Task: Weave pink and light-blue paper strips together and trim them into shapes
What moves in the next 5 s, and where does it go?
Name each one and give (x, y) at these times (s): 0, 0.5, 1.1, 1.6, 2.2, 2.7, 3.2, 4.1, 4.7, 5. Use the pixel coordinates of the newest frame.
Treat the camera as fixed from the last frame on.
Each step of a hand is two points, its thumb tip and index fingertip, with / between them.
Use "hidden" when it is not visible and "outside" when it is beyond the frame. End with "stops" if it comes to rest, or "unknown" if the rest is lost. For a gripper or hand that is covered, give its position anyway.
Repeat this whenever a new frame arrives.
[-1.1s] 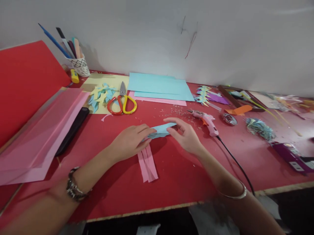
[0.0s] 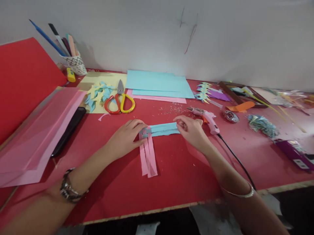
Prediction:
left hand: (146, 138)/(147, 129) (146, 138)/(147, 130) (146, 138)/(148, 131) (146, 138)/(148, 133) (148, 138)/(148, 130) (147, 138)/(148, 130) (146, 138)/(148, 129) (148, 138)/(149, 128) (146, 138)/(150, 125) (148, 136)/(149, 118)
right hand: (179, 125)/(174, 123) (180, 127)/(174, 124) (180, 127)/(173, 124) (171, 131)/(160, 132) (168, 134)/(159, 135) (169, 133)/(163, 135) (173, 128)/(175, 137) (177, 128)/(178, 137) (184, 122)/(189, 133) (172, 128)/(168, 121)

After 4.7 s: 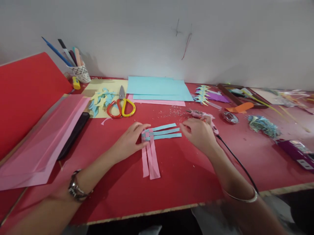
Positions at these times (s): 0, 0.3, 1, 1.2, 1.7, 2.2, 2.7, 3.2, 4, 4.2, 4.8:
woven pink and light-blue paper strips: (149, 136) (150, 137) (158, 135) (160, 138) (163, 136) (160, 129) (155, 124) (150, 119) (150, 119) (156, 125) (157, 128)
left hand: (146, 140)/(150, 128) (148, 138)/(148, 121) (154, 145)/(156, 130) (156, 149)/(158, 131) (155, 150)/(159, 131) (154, 141)/(155, 132) (151, 137)/(153, 133) (148, 133)/(150, 130) (147, 129)/(145, 135) (150, 133)/(148, 143) (150, 139)/(147, 143)
right hand: (183, 124)/(188, 135) (171, 130)/(167, 123) (162, 136)/(164, 137) (160, 142)/(167, 145) (162, 142)/(171, 147) (182, 124)/(174, 125) (171, 132)/(171, 137) (167, 136)/(166, 140) (170, 131)/(168, 130) (166, 135)/(166, 131) (166, 133)/(176, 143)

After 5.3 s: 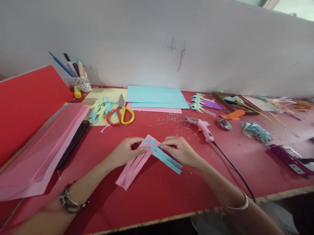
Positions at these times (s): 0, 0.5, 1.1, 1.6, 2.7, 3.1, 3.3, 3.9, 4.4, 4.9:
woven pink and light-blue paper strips: (150, 144) (149, 154) (149, 153) (147, 148) (139, 142) (132, 155) (133, 154) (135, 139) (130, 128) (122, 124)
scissors with red and yellow handles: (121, 108) (121, 108) (121, 108) (121, 108) (121, 108) (122, 108) (122, 108) (130, 83) (172, 120) (163, 135)
left hand: (149, 148)/(150, 148) (153, 151)/(148, 155) (153, 153)/(150, 155) (145, 137)/(147, 146) (141, 139)/(130, 146) (140, 140)/(134, 143) (139, 143)/(135, 146) (139, 136)/(134, 142) (131, 128)/(131, 129) (122, 125)/(123, 120)
right hand: (160, 146)/(164, 155) (153, 151)/(160, 160) (151, 157)/(164, 160) (157, 151)/(169, 156) (128, 117)/(125, 117) unknown

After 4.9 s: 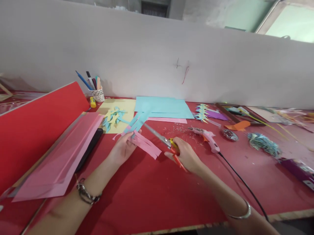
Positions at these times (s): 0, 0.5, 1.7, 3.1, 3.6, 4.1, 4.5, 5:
scissors with red and yellow handles: (169, 144) (168, 146) (170, 147) (170, 149) (170, 150) (171, 148) (174, 147) (181, 136)
left hand: (133, 133)/(134, 129) (131, 132)/(129, 132) (134, 131)/(131, 132) (140, 132)/(135, 133) (140, 133)/(136, 135) (138, 131)/(136, 134) (137, 129)/(135, 132) (130, 128)/(127, 130)
right hand: (165, 151)/(174, 150) (164, 154)/(169, 144) (166, 155)/(171, 149) (163, 156)/(171, 152) (164, 155)/(177, 155) (165, 155)/(180, 154) (167, 153)/(182, 153) (175, 141)/(185, 145)

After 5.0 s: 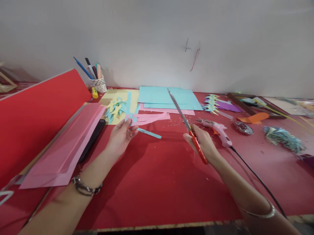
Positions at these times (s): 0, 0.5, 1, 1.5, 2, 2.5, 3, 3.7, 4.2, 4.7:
woven pink and light-blue paper strips: (132, 119) (131, 120) (128, 121) (129, 122) (132, 123) (133, 123) (132, 123) (134, 124) (134, 123) (119, 117)
scissors with red and yellow handles: (189, 129) (178, 138) (176, 138) (175, 138) (176, 138) (175, 139) (175, 139) (175, 141) (175, 141) (178, 139)
left hand: (133, 119)/(130, 121) (136, 123)/(133, 124) (132, 117)/(129, 121) (139, 119)/(134, 123) (140, 120)/(134, 122) (142, 121)/(136, 123) (140, 120)/(135, 123) (140, 120)/(136, 124) (140, 120)/(135, 125) (126, 113)/(123, 118)
right hand: (182, 134)/(194, 138) (172, 145)/(179, 140) (170, 148)/(176, 137) (170, 148)/(176, 139) (171, 147)/(177, 139) (170, 148)/(176, 140) (170, 149)/(176, 141) (169, 149)/(178, 145) (169, 150)/(181, 149) (172, 146)/(185, 148)

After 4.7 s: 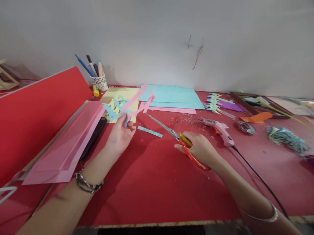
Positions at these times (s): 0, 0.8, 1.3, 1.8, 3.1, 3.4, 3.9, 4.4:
woven pink and light-blue paper strips: (120, 115) (119, 114) (112, 107) (151, 137) (169, 150) (176, 136) stops
scissors with red and yellow handles: (179, 138) (179, 143) (187, 125) (190, 127) (185, 129) (204, 122) (210, 122) (206, 122)
left hand: (127, 112)/(124, 116) (129, 115)/(124, 116) (118, 105)/(114, 112) (151, 141)/(149, 142) (164, 146)/(164, 153) (144, 121)/(153, 135) (115, 126)/(122, 125) (111, 128)/(119, 128)
right hand: (173, 144)/(187, 147) (177, 152)/(188, 150) (185, 136)/(191, 140) (180, 137)/(187, 142) (174, 147)/(179, 145) (182, 134)/(192, 135) (185, 132)/(194, 133) (183, 133)/(191, 133)

